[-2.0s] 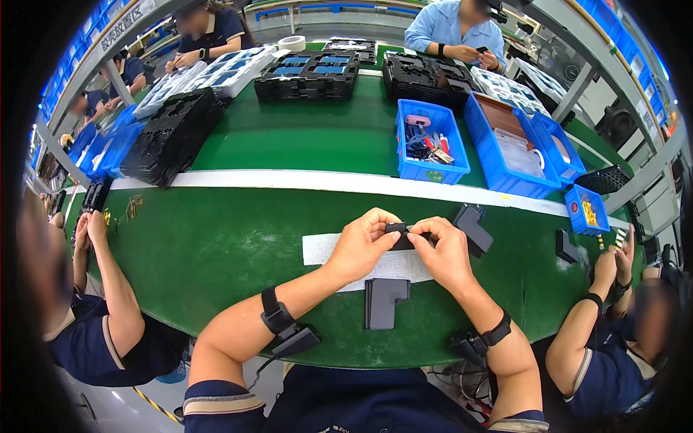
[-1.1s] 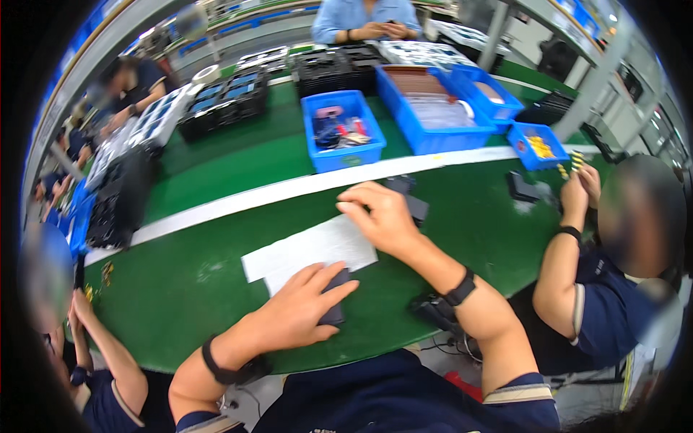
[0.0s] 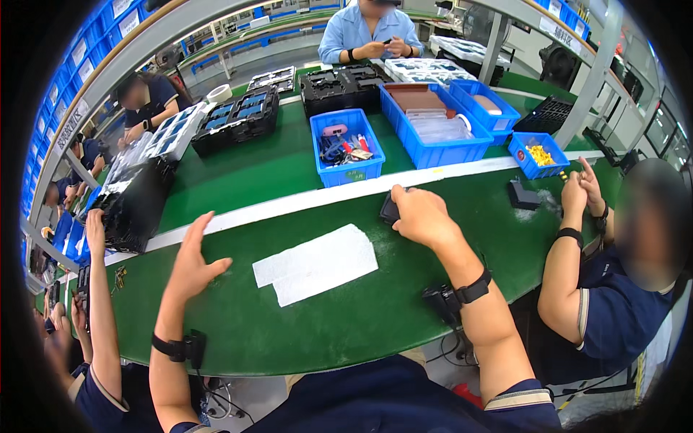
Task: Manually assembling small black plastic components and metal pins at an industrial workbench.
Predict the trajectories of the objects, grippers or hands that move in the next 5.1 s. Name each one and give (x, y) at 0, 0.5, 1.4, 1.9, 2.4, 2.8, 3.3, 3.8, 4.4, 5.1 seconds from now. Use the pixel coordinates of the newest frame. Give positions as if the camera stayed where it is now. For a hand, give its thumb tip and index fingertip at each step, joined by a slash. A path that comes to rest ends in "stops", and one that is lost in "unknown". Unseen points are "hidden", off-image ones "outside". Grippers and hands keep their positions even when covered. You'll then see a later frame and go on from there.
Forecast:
black L-shaped plastic housing: (219, 273) (189, 266) stops
stack of black L-shaped housings: (223, 279) (192, 269) stops
black L-shaped plastic housing: (392, 208) (392, 210) (342, 243) (334, 245) (339, 245) (342, 247) (341, 247) (329, 245) (332, 242) (337, 275)
left hand: (226, 266)/(213, 214) (340, 249)/(343, 232) (341, 240)/(343, 235) (333, 235)/(339, 233) (337, 238)/(342, 233) (342, 243)/(345, 239) (338, 240)/(342, 237) (323, 239)/(326, 236) (336, 238)/(335, 231) (346, 253)/(349, 241)
right hand: (404, 217)/(400, 197) (404, 227)/(407, 203) (349, 233)/(357, 225) (354, 236)/(346, 233) (354, 236)/(354, 230) (353, 238)/(356, 236) (350, 242)/(349, 237) (336, 240)/(337, 235) (349, 237)/(351, 232) (379, 221)/(387, 213)

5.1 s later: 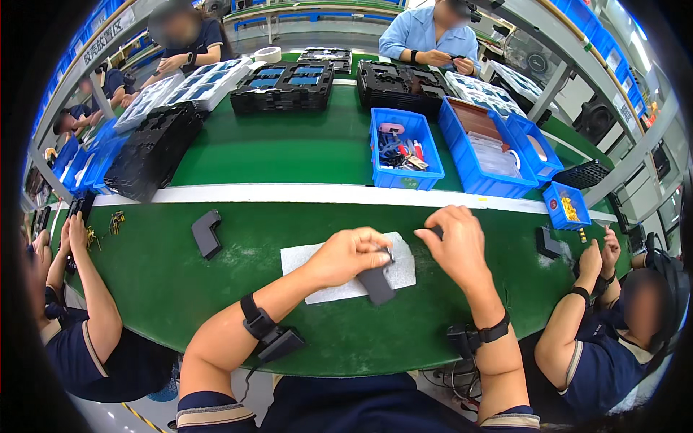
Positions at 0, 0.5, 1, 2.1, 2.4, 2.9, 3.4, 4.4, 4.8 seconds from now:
black L-shaped plastic housing: (376, 280) (364, 299) stops
black L-shaped plastic housing: (436, 233) (428, 219) (388, 251) (392, 256) (388, 251) (387, 247) (382, 245) (382, 246) (375, 285)
left hand: (385, 258)/(388, 246) (383, 250)/(380, 232) (384, 240)/(386, 235) (387, 244)/(389, 242) (386, 242)/(388, 241) (385, 242)/(386, 239) (381, 237)/(382, 234) (379, 240)/(384, 228) (382, 276)/(384, 256)
right hand: (424, 235)/(434, 229) (429, 244)/(436, 231) (397, 242)/(399, 233) (399, 246)/(402, 243) (398, 242)/(400, 239) (396, 243)/(397, 238) (393, 244)/(390, 234) (395, 243)/(396, 237) (419, 228)/(426, 220)

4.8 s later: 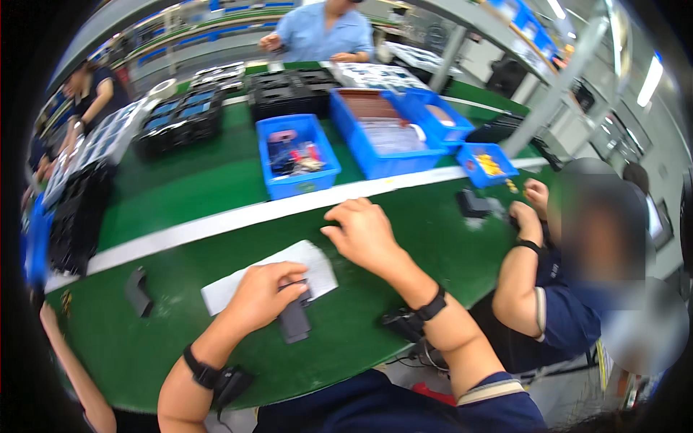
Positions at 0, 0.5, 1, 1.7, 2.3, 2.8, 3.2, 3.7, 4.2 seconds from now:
black L-shaped plastic housing: (295, 301) (294, 319) stops
black L-shaped plastic housing: (351, 228) (347, 228) (300, 246) (297, 264) (306, 264) (298, 263) (293, 261) stops
left hand: (304, 288)/(302, 267) (301, 293)/(301, 275) (296, 253)/(291, 234) (295, 250)/(297, 245) (296, 251)/(300, 246) (295, 252)/(297, 252) (288, 254)/(289, 253) (284, 254)/(286, 251) (284, 257)/(282, 249)
right hand: (329, 230)/(334, 220) (350, 237)/(359, 218) (318, 264)/(318, 252) (315, 246)/(305, 245) (313, 251)/(315, 246) (306, 253)/(309, 247) (299, 253)/(301, 249) (295, 259)/(290, 247) (296, 255)/(300, 253)

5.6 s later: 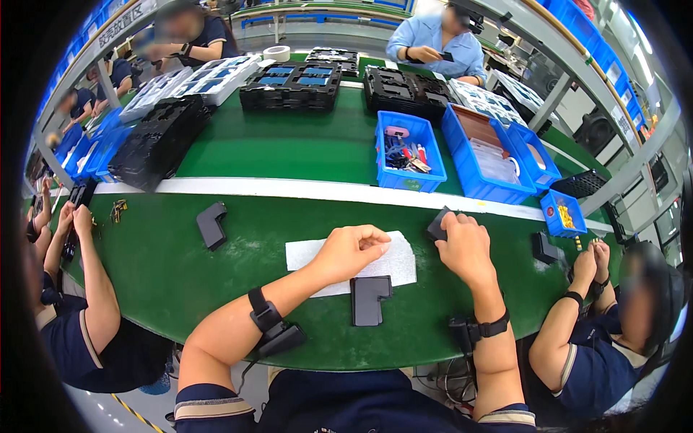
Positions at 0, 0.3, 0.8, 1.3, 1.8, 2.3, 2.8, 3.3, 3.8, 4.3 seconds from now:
black L-shaped plastic housing: (440, 225) (387, 246) (391, 252) (393, 250) (393, 255) (393, 249) (387, 248) (386, 245) (386, 257) (370, 301)
left hand: (384, 252)/(383, 243) (384, 234)/(383, 229) (386, 240)/(387, 236) (383, 237)/(386, 235) (389, 243)/(389, 243) (388, 242)/(387, 242) (385, 240)/(384, 241) (381, 242)/(380, 234) (385, 231)/(388, 222) (386, 269)/(382, 263)
right hand: (439, 245)/(446, 228) (396, 255)/(405, 246) (401, 243)/(398, 236) (404, 240)/(402, 235) (400, 245)/(407, 244) (395, 246)/(395, 241) (394, 246)/(391, 236) (395, 244)/(399, 240) (411, 229)/(408, 226) (443, 248)/(452, 233)

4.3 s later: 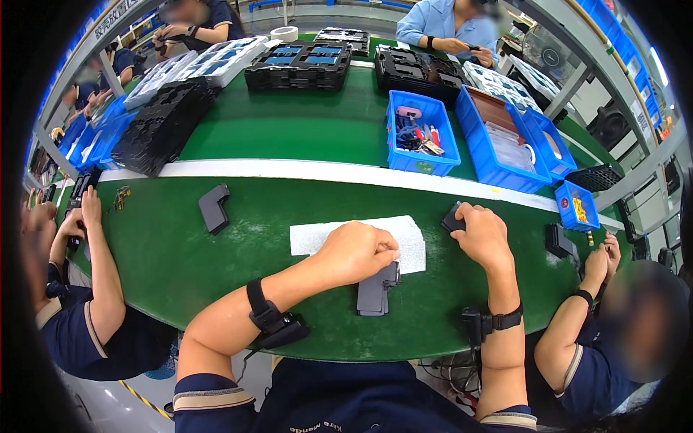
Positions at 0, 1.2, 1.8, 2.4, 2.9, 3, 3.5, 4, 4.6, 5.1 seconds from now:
black L-shaped plastic housing: (453, 219) (396, 237) (404, 237) (398, 237) (396, 232) (394, 231) (389, 230) (392, 229) (377, 276) (374, 285)
left hand: (393, 255)/(390, 248) (394, 223)/(396, 220) (394, 225)/(395, 223) (398, 226)/(396, 228) (395, 224)/(393, 224) (394, 223)/(392, 223) (390, 221)/(389, 221) (389, 227)/(390, 218) (399, 247)/(399, 241) (394, 258)/(389, 254)
right hand: (453, 234)/(464, 219) (415, 226)/(410, 221) (414, 228)/(414, 223) (410, 226)/(411, 223) (408, 225)/(411, 219) (405, 228)/(406, 219) (402, 227)/(399, 216) (405, 228)/(408, 223) (448, 213)/(456, 208) (450, 233)/(463, 222)

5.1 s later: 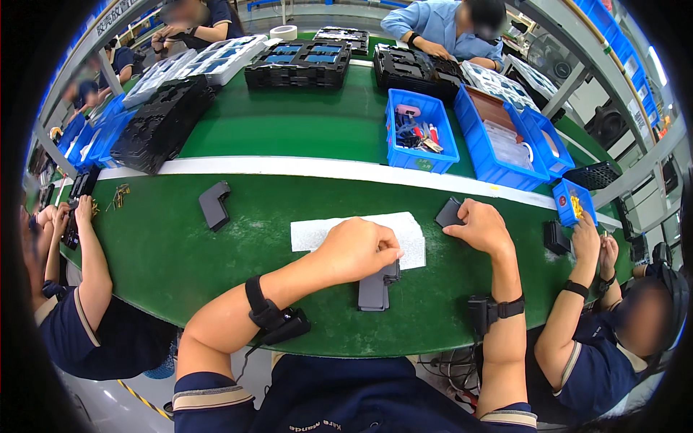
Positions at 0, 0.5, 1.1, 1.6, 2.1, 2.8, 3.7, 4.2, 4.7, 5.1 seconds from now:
black L-shaped plastic housing: (449, 214) (392, 222) (390, 229) (405, 232) (399, 229) (394, 229) (389, 219) (385, 225) (399, 259) (411, 289)
left hand: (395, 254)/(390, 250) (395, 218)/(392, 206) (394, 219)/(395, 217) (393, 222)/(396, 220) (399, 226)/(399, 219) (397, 225)/(394, 222) (390, 219)/(389, 214) (392, 224)/(393, 214) (398, 224)/(403, 213) (380, 305)/(411, 261)
right hand: (450, 230)/(463, 220) (413, 230)/(416, 213) (414, 222)/(408, 217) (414, 224)/(413, 218) (411, 225)/(413, 223) (407, 227)/(409, 220) (405, 223)/(404, 214) (407, 222)/(410, 218) (427, 199)/(424, 193) (419, 203)/(417, 199)

